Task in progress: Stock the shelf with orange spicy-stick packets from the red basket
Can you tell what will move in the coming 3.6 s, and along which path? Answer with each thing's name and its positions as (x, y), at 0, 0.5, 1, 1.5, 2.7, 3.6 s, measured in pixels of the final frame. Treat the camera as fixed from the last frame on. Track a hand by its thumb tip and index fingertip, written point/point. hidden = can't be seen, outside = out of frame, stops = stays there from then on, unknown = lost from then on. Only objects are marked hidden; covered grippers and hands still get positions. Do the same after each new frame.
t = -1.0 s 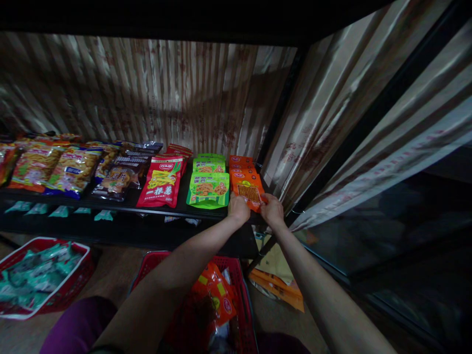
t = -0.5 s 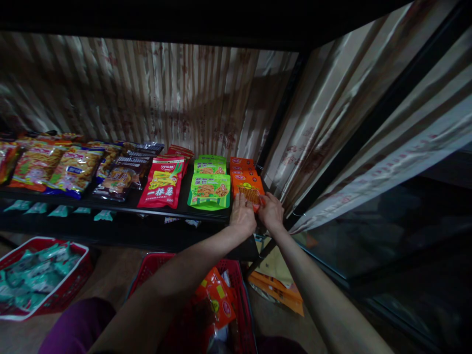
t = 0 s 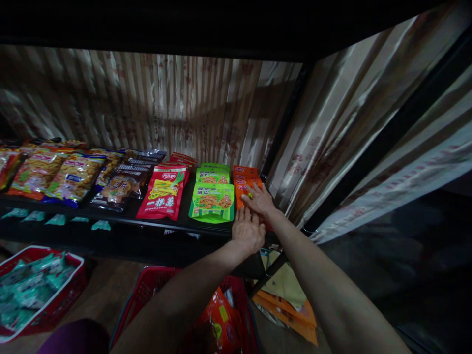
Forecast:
left hand: (262, 226)/(255, 214) (264, 231)/(257, 216) (263, 232)/(258, 216) (264, 231)/(258, 215) (268, 229)/(256, 208) (258, 215)/(246, 202)

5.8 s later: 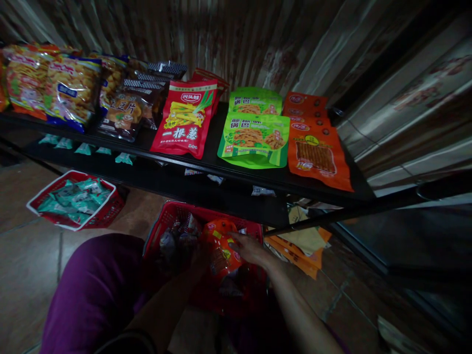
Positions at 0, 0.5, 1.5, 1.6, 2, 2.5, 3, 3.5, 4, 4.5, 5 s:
orange spicy-stick packet: (222, 249) (223, 248) (228, 234) (231, 238) (241, 241) (242, 230) (239, 225) (231, 217) (235, 223) (242, 218) (234, 204)
right hand: (230, 244)/(226, 233) (242, 228)/(240, 225) (249, 212)/(244, 205) (250, 213)/(245, 207) (270, 218)/(263, 210) (271, 211)/(267, 206) (265, 208)/(261, 202) (253, 214)/(249, 207) (257, 219)/(255, 216) (265, 223)/(263, 215) (248, 240)/(243, 226)

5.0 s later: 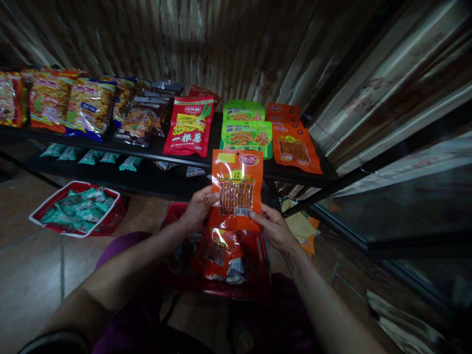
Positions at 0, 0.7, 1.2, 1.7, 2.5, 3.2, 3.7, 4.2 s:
orange spicy-stick packet: (237, 191) (240, 196) (240, 194) (246, 187) (249, 189) (247, 195) (248, 205) (228, 204)
left hand: (221, 194)/(227, 189) (224, 199)/(228, 195) (223, 198)/(227, 195) (225, 207)/(229, 200) (228, 203)/(227, 198) (223, 206)/(221, 187) (232, 216)/(233, 197) (231, 214)/(236, 225)
right hand: (251, 213)/(246, 206) (252, 223)/(245, 214) (248, 220)/(244, 213) (252, 215)/(248, 207) (258, 211)/(251, 205) (258, 215)/(253, 217) (254, 222)/(248, 223) (229, 235)/(227, 208)

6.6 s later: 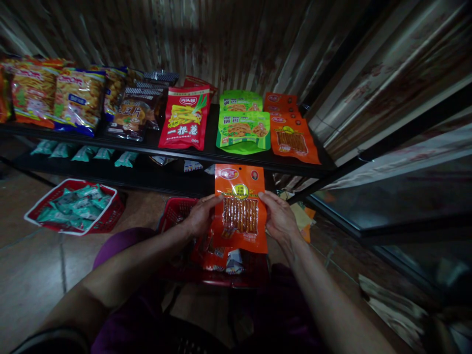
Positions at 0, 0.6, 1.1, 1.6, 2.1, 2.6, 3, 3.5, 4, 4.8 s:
orange spicy-stick packet: (240, 209) (237, 206) (235, 205) (232, 203) (233, 205) (238, 194) (241, 193) (236, 189) (236, 188) (249, 234)
left hand: (224, 196)/(227, 199) (221, 193)/(226, 192) (218, 197)/(222, 194) (216, 202)/(220, 196) (225, 220)/(230, 210) (228, 211)/(232, 193) (229, 213)/(233, 193) (226, 209)/(226, 186) (227, 211)/(226, 190) (237, 271)/(233, 232)
right hand: (258, 193)/(262, 194) (255, 198)/(253, 198) (251, 210)/(245, 203) (248, 214)/(242, 207) (246, 211)/(242, 208) (248, 205)/(248, 201) (251, 207)/(252, 202) (248, 210)/(247, 200) (249, 212)/(247, 201) (282, 268)/(265, 260)

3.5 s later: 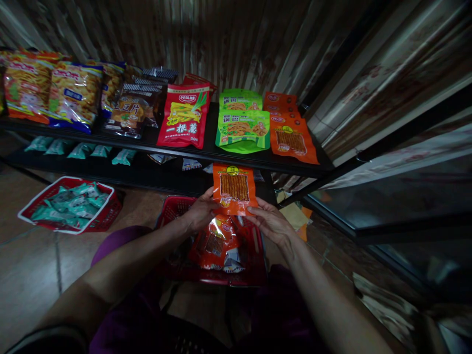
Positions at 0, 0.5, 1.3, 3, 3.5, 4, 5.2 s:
orange spicy-stick packet: (235, 188) (235, 187) (248, 233) (297, 136) (299, 136) (298, 134) (293, 138)
left hand: (224, 208)/(225, 185) (226, 210)/(225, 189) (236, 270)/(232, 231) unknown
right hand: (246, 209)/(246, 199) (248, 211)/(246, 200) (281, 267)/(264, 259) (317, 149)/(318, 135) (317, 153)/(312, 143) (315, 149)/(314, 137) (292, 122)/(290, 116)

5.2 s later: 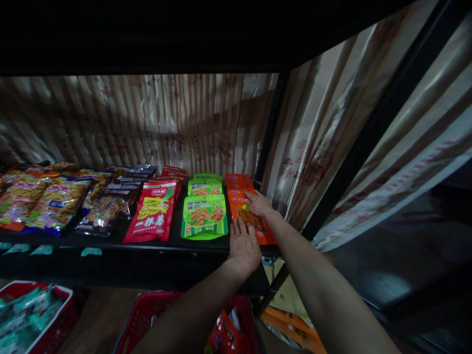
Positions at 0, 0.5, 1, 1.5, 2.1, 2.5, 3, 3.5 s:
orange spicy-stick packet: (249, 215) (250, 217) (249, 216) (247, 213) (246, 212) stops
left hand: (254, 239)/(249, 225) (255, 240)/(249, 225) (254, 239)/(249, 225) (254, 231)/(248, 223) (254, 230)/(249, 222) (255, 228)/(248, 217) (255, 230)/(246, 213) (257, 239)/(248, 215)
right hand: (246, 200)/(245, 194) (241, 198)/(244, 195) (242, 196)/(243, 195) (242, 191)/(243, 191) (241, 192)/(241, 192) (242, 189)/(242, 190) (240, 190)/(242, 189) (228, 190)/(232, 187)

